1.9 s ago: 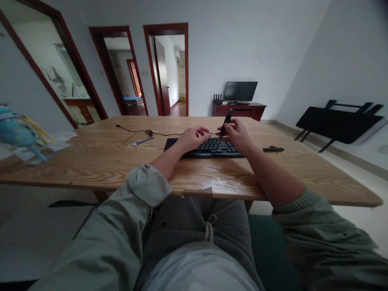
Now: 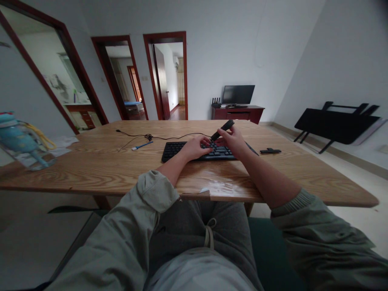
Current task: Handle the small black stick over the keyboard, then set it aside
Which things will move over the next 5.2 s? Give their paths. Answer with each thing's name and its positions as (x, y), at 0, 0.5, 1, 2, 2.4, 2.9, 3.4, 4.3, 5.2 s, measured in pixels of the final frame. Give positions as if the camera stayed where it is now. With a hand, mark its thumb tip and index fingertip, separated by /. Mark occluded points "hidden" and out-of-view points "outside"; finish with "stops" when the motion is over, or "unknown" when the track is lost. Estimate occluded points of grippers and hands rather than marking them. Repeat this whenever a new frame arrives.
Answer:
small black stick-shaped tool: (222, 130) (224, 131) (229, 137) (229, 138) (224, 136) (225, 139) (226, 146) (220, 133) (218, 133)
left hand: (212, 151)/(210, 144) (211, 151)/(211, 141) (207, 151)/(207, 146) (208, 155)/(210, 155) (207, 155)/(209, 155) (208, 155)/(210, 156) (207, 156)/(208, 155) (206, 149)/(206, 151) (200, 143)/(198, 147)
right hand: (217, 129)/(222, 129) (215, 133)/(220, 131) (215, 144)/(218, 143) (217, 143)/(221, 144) (214, 141)/(218, 142) (216, 149)/(218, 147) (219, 155)/(218, 152) (214, 139)/(213, 140) (208, 133)/(213, 139)

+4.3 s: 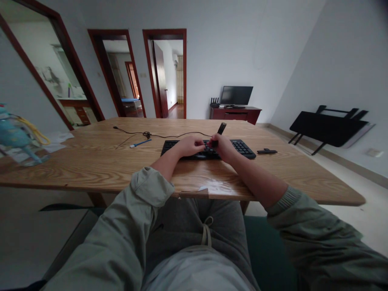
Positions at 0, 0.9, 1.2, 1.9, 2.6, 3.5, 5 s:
small black stick-shaped tool: (219, 133) (217, 133) (221, 133) (212, 136) (222, 131) (221, 134) (221, 137)
left hand: (204, 148)/(204, 150) (199, 142)/(197, 146) (199, 142)/(197, 146) (200, 142)/(197, 147) (200, 145)/(199, 149) (203, 150)/(203, 152) (206, 155)/(208, 154)
right hand: (213, 138)/(212, 140) (207, 133)/(212, 139) (211, 129)/(214, 139) (204, 138)/(207, 144) (212, 130)/(214, 139) (212, 139)/(217, 144) (211, 144)/(215, 146)

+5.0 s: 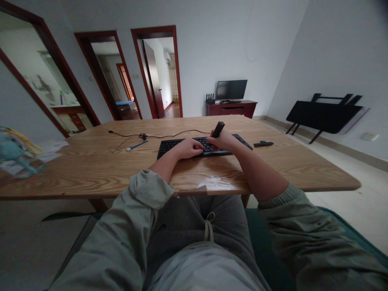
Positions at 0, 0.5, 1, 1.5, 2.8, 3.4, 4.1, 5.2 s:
small black stick-shaped tool: (216, 133) (215, 131) (216, 132) (213, 134) (210, 137) (218, 139) (217, 132) (218, 130)
right hand: (207, 141)/(211, 143) (204, 137)/(210, 139) (205, 137)/(208, 139) (204, 141)/(208, 143) (202, 145)/(208, 146) (211, 150)/(210, 148) (208, 134)/(211, 136) (210, 126)/(209, 132)

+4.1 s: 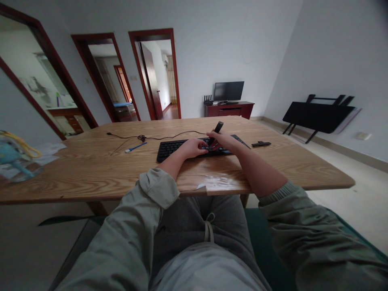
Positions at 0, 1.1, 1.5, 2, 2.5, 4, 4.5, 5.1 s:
small black stick-shaped tool: (215, 133) (217, 131) (214, 130) (210, 131) (208, 129) (218, 125) (223, 123) (223, 121)
left hand: (208, 152)/(208, 149) (201, 153)/(201, 150) stops
right hand: (206, 135)/(209, 137) (209, 127)/(208, 133) (206, 128)/(206, 135) (202, 131)/(204, 135) (200, 133)/(202, 136) (210, 122)/(211, 127) (216, 117)/(215, 124) (213, 117)/(213, 123)

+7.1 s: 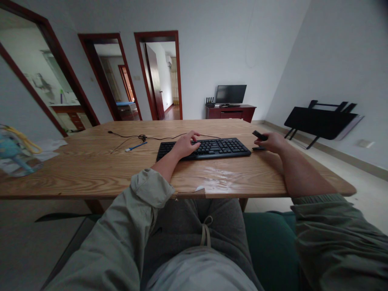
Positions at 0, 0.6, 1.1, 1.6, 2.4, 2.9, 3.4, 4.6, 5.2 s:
left hand: (199, 145)/(200, 137) (200, 146)/(201, 142) (200, 146)/(201, 143) stops

